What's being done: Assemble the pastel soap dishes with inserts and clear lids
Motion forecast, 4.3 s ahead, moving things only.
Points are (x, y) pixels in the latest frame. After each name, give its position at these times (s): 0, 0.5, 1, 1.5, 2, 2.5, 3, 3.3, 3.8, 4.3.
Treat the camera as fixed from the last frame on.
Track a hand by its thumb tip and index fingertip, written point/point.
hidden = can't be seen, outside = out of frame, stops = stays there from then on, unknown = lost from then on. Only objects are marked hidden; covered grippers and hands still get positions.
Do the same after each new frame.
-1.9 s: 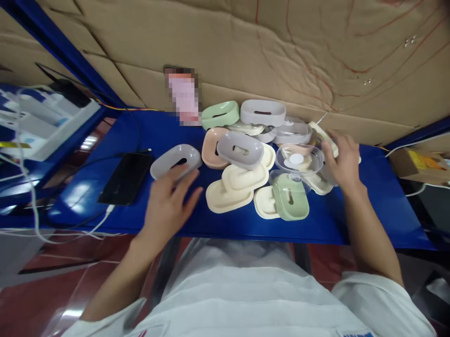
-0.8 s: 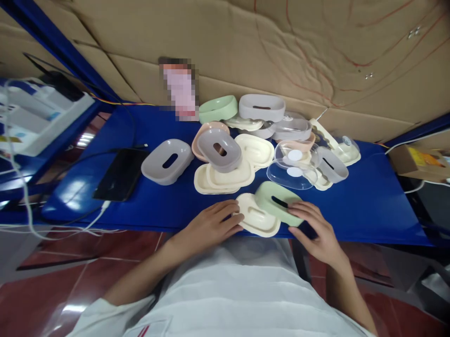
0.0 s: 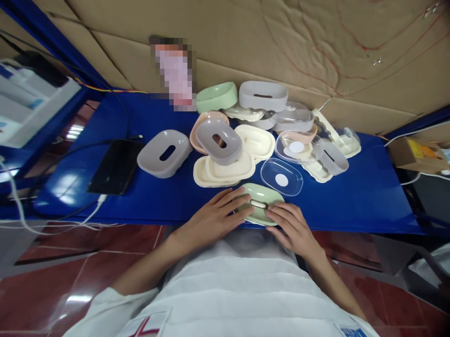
green soap dish insert: (259, 204) (257, 208) (258, 209) (256, 209) (246, 219) (58, 176) (154, 143) (167, 133) stops
clear lid with sticker: (282, 178) (283, 179) (266, 200) (261, 208) (247, 219) (39, 168) (151, 136) (165, 128) stops
gray soap dish insert: (165, 154) (165, 154) (165, 154) (165, 154) (165, 154) (161, 152) (261, 201) (286, 192) (285, 181) (286, 183)
cream soap dish base: (230, 166) (230, 166) (230, 166) (230, 166) (230, 166) (230, 166) (230, 166) (230, 166) (230, 166) (233, 181)
left hand: (241, 220)/(253, 211) (242, 224)/(251, 213) (244, 222)/(256, 201) (245, 226)/(254, 211) (233, 236)/(239, 218) (103, 194)/(28, 185) (167, 158)/(137, 137) (183, 148)/(154, 129) (219, 190)/(221, 176) (219, 191)/(217, 187)
right hand: (269, 229)/(265, 213) (291, 201)/(289, 192) (294, 196)/(285, 186) (265, 232)/(258, 216) (270, 230)/(258, 202) (168, 163)/(163, 162) (257, 220)/(249, 208) (277, 207)/(274, 193) (271, 195)/(266, 178) (273, 199)/(272, 179)

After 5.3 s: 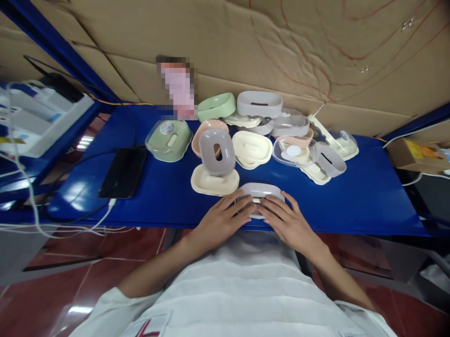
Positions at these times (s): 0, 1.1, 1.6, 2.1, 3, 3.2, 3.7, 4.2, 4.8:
gray soap dish insert: (260, 200) (259, 199) (256, 202) (259, 202) (263, 205) (260, 204) (261, 203) (261, 203) (154, 136)
clear lid with sticker: (292, 150) (298, 151) (275, 216) (263, 199) (262, 205) (262, 202) (262, 201) (263, 201) (151, 128)
left hand: (247, 218)/(256, 207) (248, 217)/(253, 206) (246, 219)/(253, 210) (247, 219)/(258, 203) (247, 222)/(251, 209) (250, 223)/(255, 205) (251, 220)/(250, 207) (251, 222)/(255, 201) (170, 151)/(132, 133)
right hand: (267, 218)/(254, 208) (316, 149)/(316, 157) (289, 192)/(285, 182) (290, 196)/(278, 188) (263, 223)/(253, 211) (268, 221)/(261, 205) (269, 222)/(258, 211) (267, 223)/(260, 207) (270, 208)/(265, 189)

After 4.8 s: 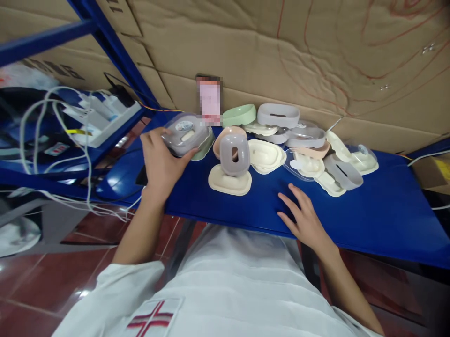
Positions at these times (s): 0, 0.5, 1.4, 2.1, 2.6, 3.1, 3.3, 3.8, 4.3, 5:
gray soap dish insert: (235, 154) (235, 154) (238, 176) (239, 184) (243, 192) (250, 200) (250, 200) (250, 200) (249, 200) (232, 199)
cream soap dish base: (230, 182) (230, 182) (232, 191) (238, 193) hidden hidden hidden hidden hidden hidden
clear lid with sticker: (299, 165) (299, 165) (299, 165) (299, 165) (300, 163) (292, 190) (289, 191) (253, 195) (250, 196) (230, 196)
left hand: (196, 150)/(170, 132) (206, 147)/(176, 119) (224, 199)/(222, 174) (229, 198)/(233, 182) (230, 205)/(238, 192) (239, 215)/(244, 194) (239, 215)/(243, 192) (239, 216)/(244, 183) (239, 216)/(246, 191) (221, 215)/(224, 194)
right hand: (281, 212)/(277, 192) (280, 212)/(274, 194) (255, 194)/(240, 190) (256, 201)/(244, 192) (294, 181)/(297, 165) (310, 195)/(314, 178) (292, 205)/(298, 183) (268, 217)/(255, 198) (257, 219)/(246, 204) (269, 197)/(263, 176)

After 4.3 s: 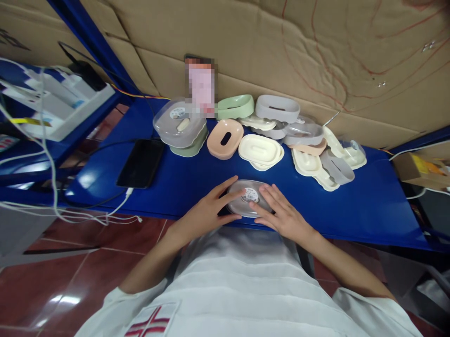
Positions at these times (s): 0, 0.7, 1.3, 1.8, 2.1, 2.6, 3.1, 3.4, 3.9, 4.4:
gray soap dish insert: (249, 199) (231, 199) (174, 179) stops
clear lid with sticker: (250, 196) (230, 197) (170, 175) stops
peach soap dish insert: (226, 139) (226, 139) (226, 139) (226, 139) (227, 147) (248, 189) (249, 190) (248, 191) stops
cream soap dish base: (259, 149) (259, 149) (266, 188) (247, 191) (246, 192) (247, 198) hidden hidden hidden hidden
left hand: (239, 216)/(246, 191) (221, 217)/(223, 194) (219, 201)/(227, 182) (234, 205)/(236, 200) (233, 206)/(236, 200) (234, 205)/(243, 196) (234, 205)/(241, 200) (234, 205)/(240, 202) stops
right hand: (257, 218)/(248, 204) (270, 196)/(266, 176) (280, 203)/(273, 199) (256, 155)/(236, 149) (236, 157)/(231, 150) (251, 210)/(240, 198) (294, 136)/(303, 111) (305, 134)/(303, 121) (295, 136)/(293, 124) (293, 138)/(296, 117)

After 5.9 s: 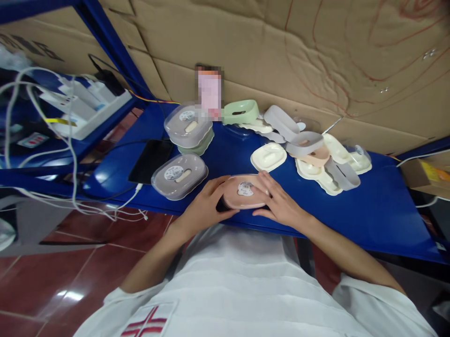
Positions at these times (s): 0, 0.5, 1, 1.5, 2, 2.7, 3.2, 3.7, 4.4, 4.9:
peach soap dish insert: (245, 192) (182, 174) (168, 174) stops
clear lid with sticker: (245, 189) (179, 171) (163, 169) stops
gray soap dish insert: (304, 144) (304, 144) (304, 144) (306, 143) (283, 164) (253, 176) (255, 176) (249, 175) (251, 184) (249, 183)
cream soap dish base: (269, 157) (269, 157) (268, 159) (264, 165) (251, 178) (252, 191) (255, 188) hidden hidden hidden
clear lid with sticker: hidden hidden hidden (272, 146) (272, 146) (272, 146) (272, 146) (272, 146) (272, 159) (252, 179)
left hand: (237, 208)/(237, 180) (185, 194)/(157, 168) (187, 196)/(132, 171) (207, 204)/(192, 200) (243, 195)/(244, 189) (239, 197)/(249, 185) (239, 197)/(249, 186) (241, 194)/(242, 185) (242, 197)/(243, 184) (241, 198)/(242, 175)
right hand: (254, 212)/(252, 188) (256, 207)/(252, 181) (263, 190)/(262, 167) (307, 156)/(307, 141) (277, 183)/(269, 172) (263, 199)/(256, 185) (268, 195)/(261, 185) (272, 174)/(265, 159) (280, 172)/(286, 162) (261, 203)/(251, 185)

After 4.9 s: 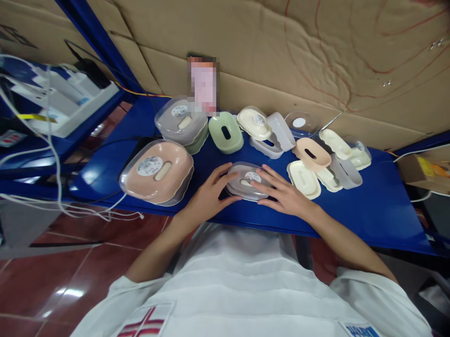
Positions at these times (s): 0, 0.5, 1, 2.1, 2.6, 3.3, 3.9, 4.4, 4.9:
gray soap dish insert: (247, 182) (248, 183) (238, 198) (224, 149) stops
clear lid with sticker: (250, 178) (249, 182) (239, 195) (226, 143) stops
green soap dish insert: (226, 132) (226, 132) (231, 150) (246, 185) (268, 182) (262, 189) (260, 186) stops
cream soap dish base: (304, 180) (304, 180) (304, 180) (284, 183) (275, 199) (263, 199) (262, 196) hidden hidden
clear lid with sticker: (301, 124) (301, 124) (301, 124) (301, 124) (301, 124) (301, 124) (304, 125) (262, 181) (259, 183)
left hand: (239, 196)/(240, 173) (238, 198)/(238, 180) (230, 213)/(232, 205) (238, 204)/(246, 202) (262, 201)/(271, 198) (251, 204)/(261, 199) (249, 199)/(257, 196) (251, 202)/(251, 168) (250, 203)/(250, 171)
right hand: (260, 202)/(249, 183) (259, 208)/(247, 193) (243, 165)/(235, 162) (282, 209)/(272, 200) (275, 210)/(295, 186) (288, 191)/(278, 177) (317, 127)/(312, 122) (267, 203)/(258, 184) (267, 207)/(253, 195)

